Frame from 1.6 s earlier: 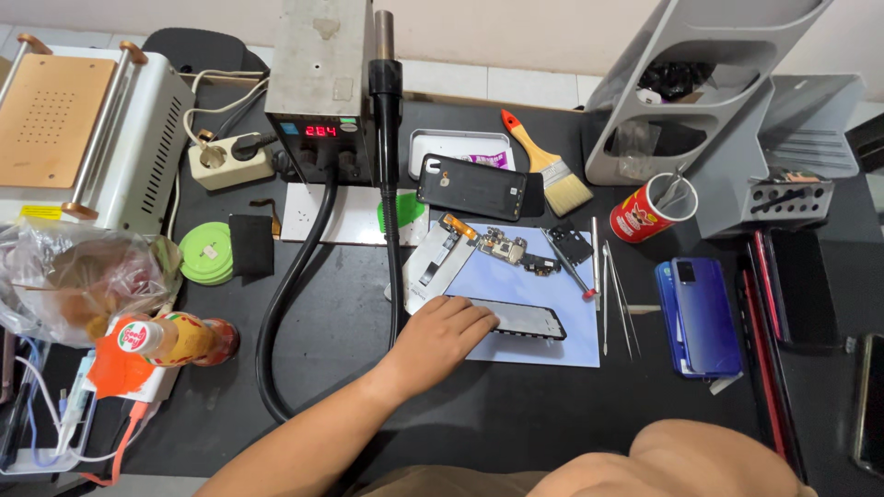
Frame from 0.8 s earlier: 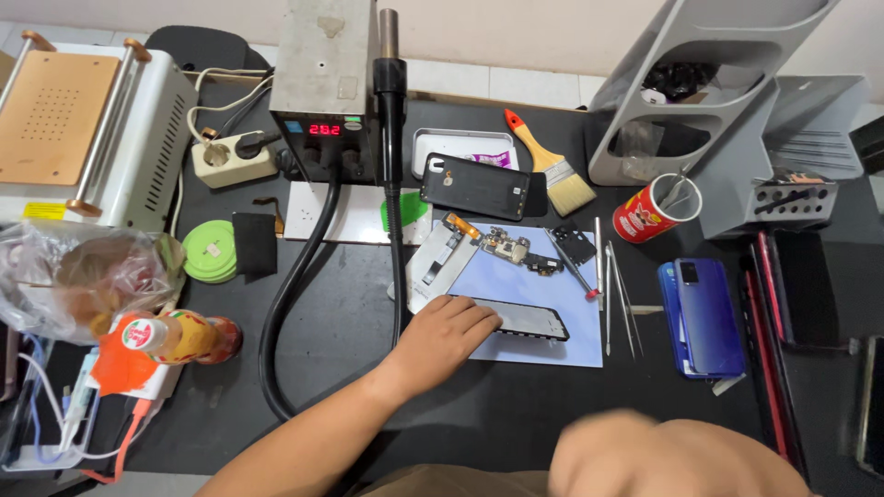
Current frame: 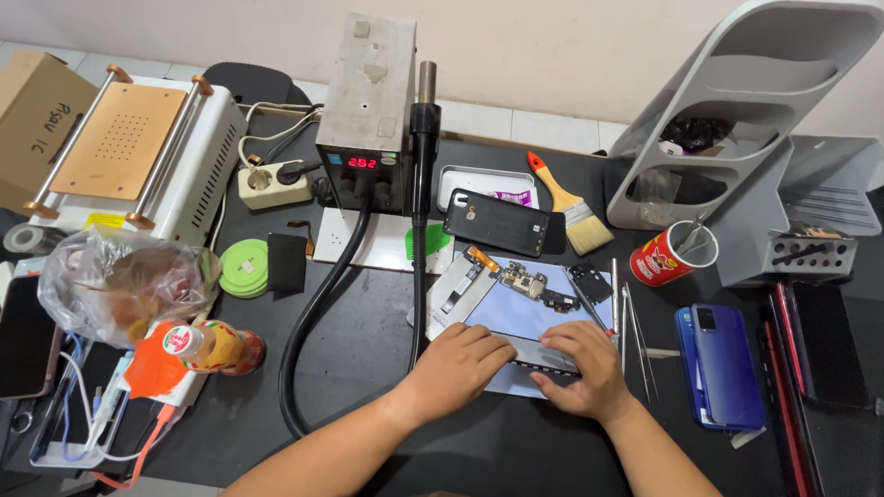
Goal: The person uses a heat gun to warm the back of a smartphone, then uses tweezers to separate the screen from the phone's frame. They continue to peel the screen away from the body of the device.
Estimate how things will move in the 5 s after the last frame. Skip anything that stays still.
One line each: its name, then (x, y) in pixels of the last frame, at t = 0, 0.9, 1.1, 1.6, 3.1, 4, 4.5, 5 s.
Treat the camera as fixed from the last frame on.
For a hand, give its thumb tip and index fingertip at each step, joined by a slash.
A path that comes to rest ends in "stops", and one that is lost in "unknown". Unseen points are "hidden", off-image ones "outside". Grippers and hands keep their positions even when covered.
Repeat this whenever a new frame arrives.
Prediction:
black phone frame with grey metal face: (525, 353) (511, 324) (491, 326) (472, 326) (473, 324) (468, 324) (466, 323) (459, 323)
left hand: (493, 368)/(510, 351) (513, 373)/(496, 292) (498, 343)/(493, 290) (451, 296)/(502, 304) (460, 298)/(503, 305) (448, 295)/(498, 306) (442, 295)/(494, 305) (437, 292)/(485, 306)
right hand: (531, 369)/(547, 341) (535, 356)/(525, 338) (509, 389)/(508, 351) (515, 373)/(516, 334) (520, 375)/(527, 344) (521, 371)/(534, 339) (527, 373)/(540, 342) (540, 370)/(555, 337)

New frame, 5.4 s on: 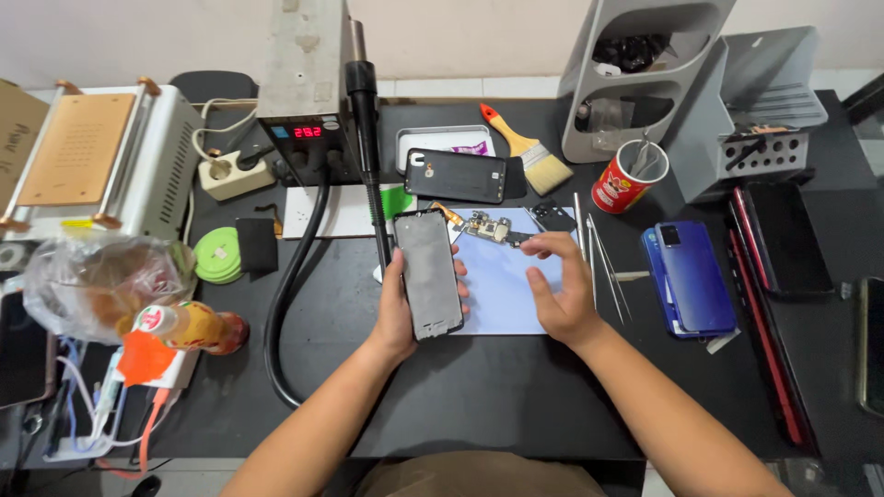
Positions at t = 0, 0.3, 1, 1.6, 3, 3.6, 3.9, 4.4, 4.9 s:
black phone frame with grey metal face: (428, 273) (409, 263) (415, 270) (413, 268) (411, 276) (403, 277) stops
left hand: (395, 248)/(456, 248) (373, 242)/(439, 238) (380, 246)/(445, 243) (373, 244)/(443, 239) (376, 273)/(429, 246) (366, 276)/(424, 248) stops
right hand: (529, 268)/(530, 244) (596, 382)/(580, 358) (614, 474)/(616, 452) (512, 273)/(519, 246) (455, 298)/(467, 285) stops

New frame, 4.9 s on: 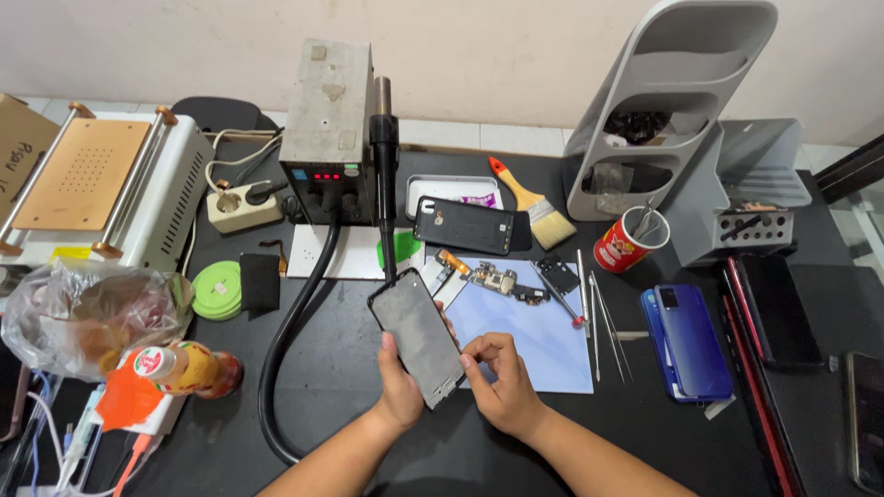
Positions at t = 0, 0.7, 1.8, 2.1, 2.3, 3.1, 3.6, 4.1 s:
left hand: (383, 333)/(437, 310) (388, 333)/(438, 314) (370, 315)/(434, 305) (368, 317)/(432, 304) (367, 316)/(432, 305) (374, 315)/(437, 311) (382, 325)/(435, 306) (376, 323)/(433, 308)
right hand: (465, 362)/(479, 348) (459, 365)/(481, 376) (484, 344)/(503, 312) (448, 395)/(454, 360) (449, 392)/(452, 355) (452, 389)/(453, 383) (454, 388)/(454, 377) (458, 385)/(458, 377)

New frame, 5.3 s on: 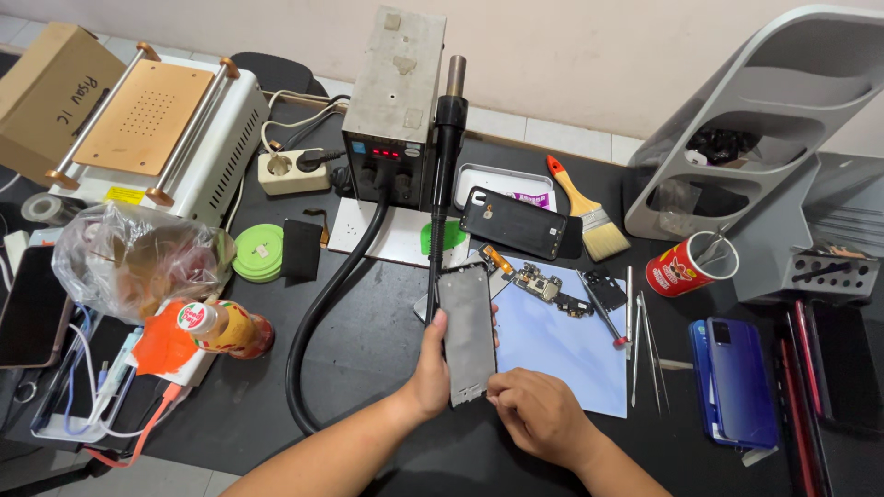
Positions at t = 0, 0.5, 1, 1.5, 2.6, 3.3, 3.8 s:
black phone frame with grey metal face: (467, 333) (471, 335) (465, 329) (465, 334) (468, 329) (452, 315) (471, 313)
left hand: (437, 309)/(492, 310) (445, 315)/(496, 315) (435, 315)/(486, 306) (431, 308)/(490, 308) (434, 309)/(491, 302) (435, 320)/(464, 290) (497, 342)/(461, 285)
right hand: (494, 400)/(506, 401) (489, 405)/(506, 406) (495, 411)/(501, 406) (522, 374)/(530, 374) (484, 403)/(489, 398) (553, 367)/(563, 357) (593, 346)/(604, 328)

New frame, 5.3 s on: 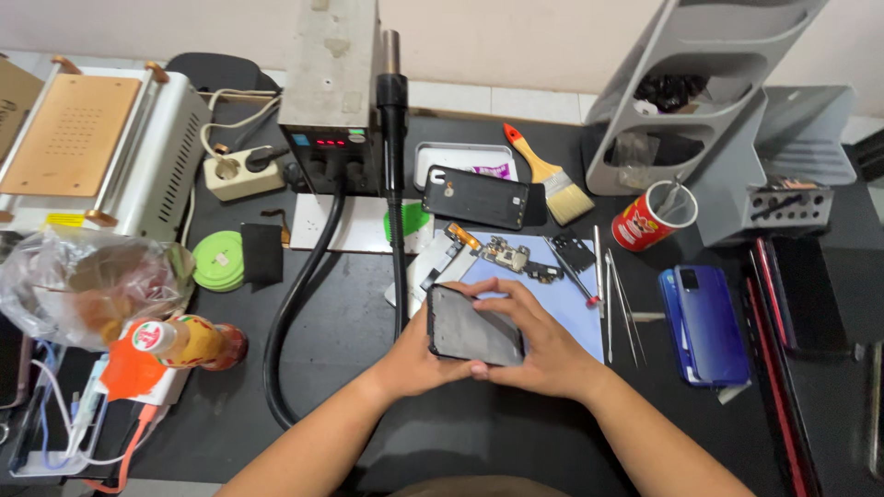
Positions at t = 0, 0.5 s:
black phone frame with grey metal face: (475, 327) (500, 321)
left hand: (485, 373)/(478, 287) (451, 330)/(424, 258)
right hand: (477, 377)/(477, 306) (506, 360)/(500, 308)

